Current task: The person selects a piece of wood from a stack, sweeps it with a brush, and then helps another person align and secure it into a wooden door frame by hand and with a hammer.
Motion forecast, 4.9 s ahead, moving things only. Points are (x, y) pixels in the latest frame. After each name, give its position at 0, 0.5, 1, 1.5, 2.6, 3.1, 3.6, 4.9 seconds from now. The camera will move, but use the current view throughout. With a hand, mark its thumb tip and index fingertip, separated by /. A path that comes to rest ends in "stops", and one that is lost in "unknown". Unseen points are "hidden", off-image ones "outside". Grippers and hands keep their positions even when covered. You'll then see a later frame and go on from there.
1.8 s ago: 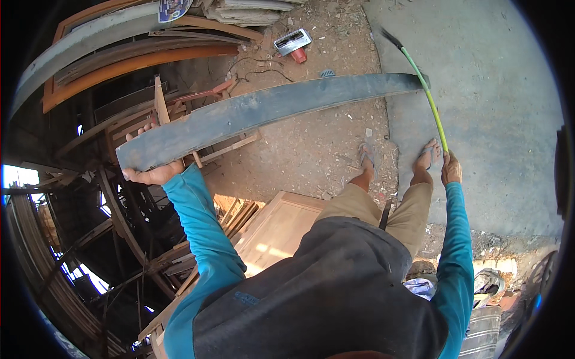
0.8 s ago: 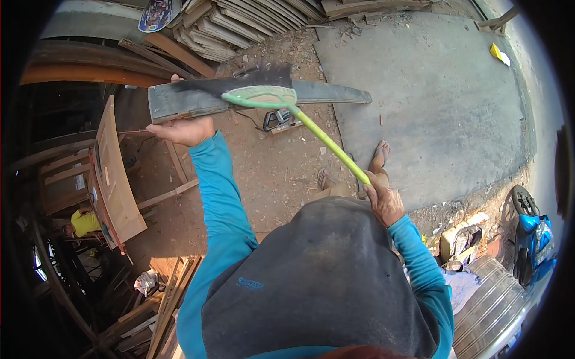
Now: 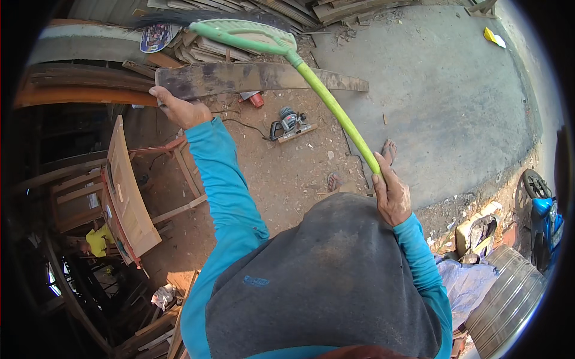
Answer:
long dark wooden plank: (274, 76) (266, 76) (282, 76) (290, 75) (303, 96) (294, 101) (299, 88) (297, 83)
green broom with black bristles: (313, 81) (352, 94) (347, 106) (344, 103) (384, 96) (383, 95) (336, 123) (341, 161)
left hand: (153, 90)/(161, 80) (155, 101)/(165, 73) (159, 103)/(171, 75) (157, 99)/(167, 72) (150, 136)/(150, 120) (142, 131)/(142, 123) (138, 105)/(141, 97) (159, 129)/(166, 108)
right hand: (377, 177)/(378, 155) (394, 181)/(395, 167) (391, 198)/(392, 183) (389, 186)/(389, 173) (400, 121)/(401, 122) (407, 117)/(407, 118) (405, 151)/(398, 139) (420, 194)/(413, 177)

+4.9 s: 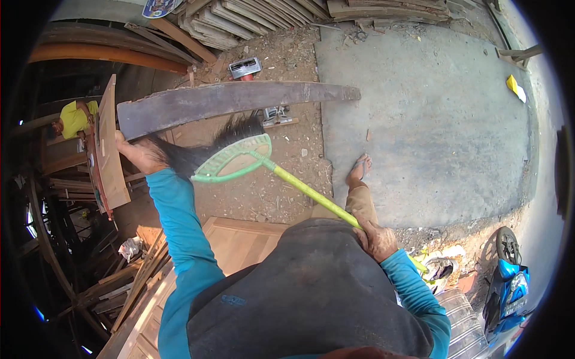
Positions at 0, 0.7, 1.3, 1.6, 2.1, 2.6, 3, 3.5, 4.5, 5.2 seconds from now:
long dark wooden plank: (252, 95) (185, 202) (218, 265) (186, 291) (192, 322) (204, 316) (204, 303) (197, 298) (161, 276) (226, 271)
green broom with black bristles: (286, 176) (393, 214) (374, 202) (332, 187) (223, 208) (175, 231) (169, 223) (165, 229) hidden hidden
left hand: (115, 134)/(126, 110) (119, 233)/(117, 213) (128, 275)/(127, 268) (166, 317)/(167, 316) (191, 342)/(194, 339) outside/(213, 355) outside/(212, 357) (196, 352)/(206, 352) (138, 293)/(153, 302) (218, 241)/(231, 233)
right hand: (356, 231)/(356, 213) (385, 245)/(389, 244) (374, 198)/(371, 196) (339, 175)/(342, 166) (218, 212)/(216, 204) (167, 226)/(166, 223) (163, 222)/(162, 220) (155, 229)/(154, 227) (173, 255)/(185, 271) (222, 281)/(237, 280)

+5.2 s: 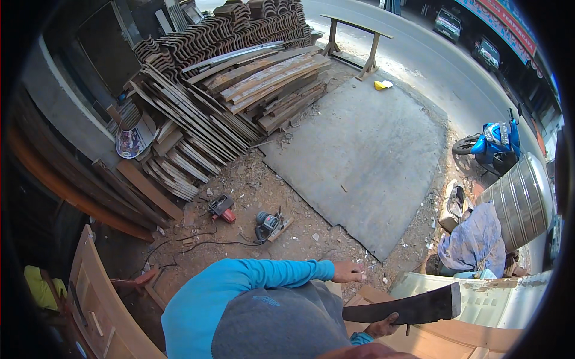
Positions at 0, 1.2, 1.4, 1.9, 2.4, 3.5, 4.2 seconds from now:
long dark wooden plank: (386, 311) (425, 66) (416, 77) (359, 75) (316, 67) (282, 74) (288, 76)
left hand: (365, 277)/(359, 274) (362, 121)/(372, 141) (348, 104)/(367, 117) (328, 78)/(342, 82) (288, 60)/(294, 67) (261, 64)/(261, 70) (299, 75)/(298, 88)
right hand: (398, 313)/(399, 308) (427, 64)/(430, 68) (450, 65)/(460, 72) (445, 78)/(441, 78) (382, 89)/(373, 90) (324, 89)/(331, 99) (329, 82)/(335, 91)

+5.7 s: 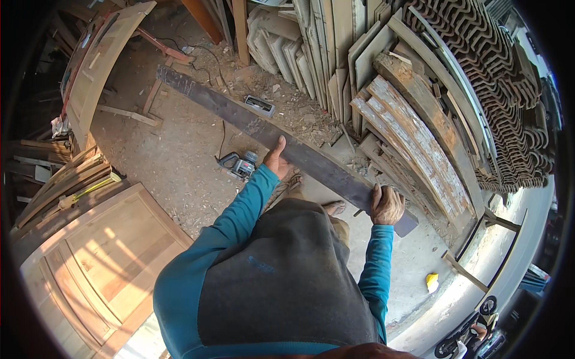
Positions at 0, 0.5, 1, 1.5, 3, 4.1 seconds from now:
long dark wooden plank: (279, 141) (307, 102) (330, 85) (308, 58) (170, 259) (209, 284)
left hand: (279, 139)/(291, 140) (290, 95)/(311, 96) (316, 80)/(330, 86) (311, 60)/(324, 64) (209, 245)/(200, 232) (212, 278)/(214, 271)
right hand: (377, 187)/(382, 192) (396, 125)/(408, 125) (369, 87)/(383, 67) (316, 42)/(319, 21) (181, 296)/(164, 271) (198, 294)/(183, 289)

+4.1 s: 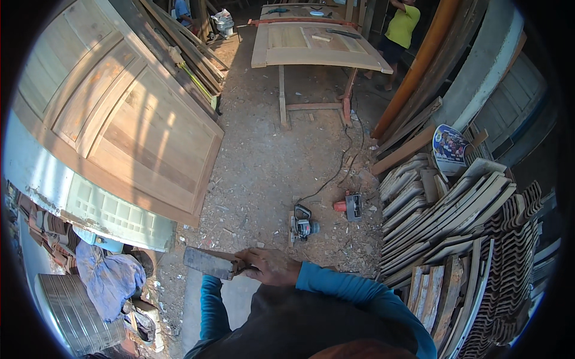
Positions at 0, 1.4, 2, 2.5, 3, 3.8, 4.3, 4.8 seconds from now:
long dark wooden plank: (220, 265) (160, 276) (154, 269) (152, 261) (179, 234) (178, 248) (184, 242) (185, 238)
left hand: (207, 258)/(212, 256) (123, 274)/(131, 266) (111, 269)/(112, 258) (110, 257)/(112, 240) (108, 203)/(125, 198) (60, 231)/(57, 223) (62, 212)/(58, 208) (59, 201)/(55, 197)
right hand: (246, 274)/(236, 255) (195, 281)/(191, 263) (185, 279)/(178, 259) (184, 270)/(180, 254) (237, 268)/(246, 254) (281, 307)/(285, 304) (285, 307)/(290, 304) (289, 305)/(294, 302)

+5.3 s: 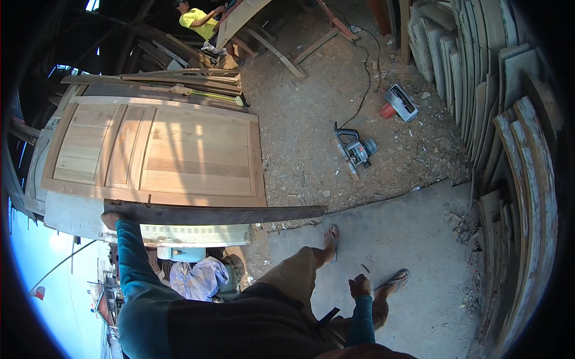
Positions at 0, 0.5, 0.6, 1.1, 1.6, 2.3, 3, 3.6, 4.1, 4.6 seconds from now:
long dark wooden plank: (225, 215) (193, 223) (185, 216) (148, 206) (154, 207) (151, 190) (144, 187) (132, 155) (154, 134) (151, 123)
left hand: (105, 212)/(109, 212) (121, 225)/(125, 217) (121, 220)/(125, 213) (115, 217)/(122, 207) (118, 215)/(123, 206) (116, 191)/(124, 182) (116, 186)/(123, 176) (102, 158)/(112, 150) (121, 146)/(131, 139) (123, 139)/(130, 134)
right hand: (350, 281)/(357, 280) (399, 301)/(402, 304) (394, 287)/(398, 292) (349, 235)/(353, 236) (361, 239)/(366, 237) (359, 265)/(365, 271) (352, 262)/(359, 267) (364, 212)/(367, 217) (377, 181)/(377, 184) (343, 149)/(349, 147)

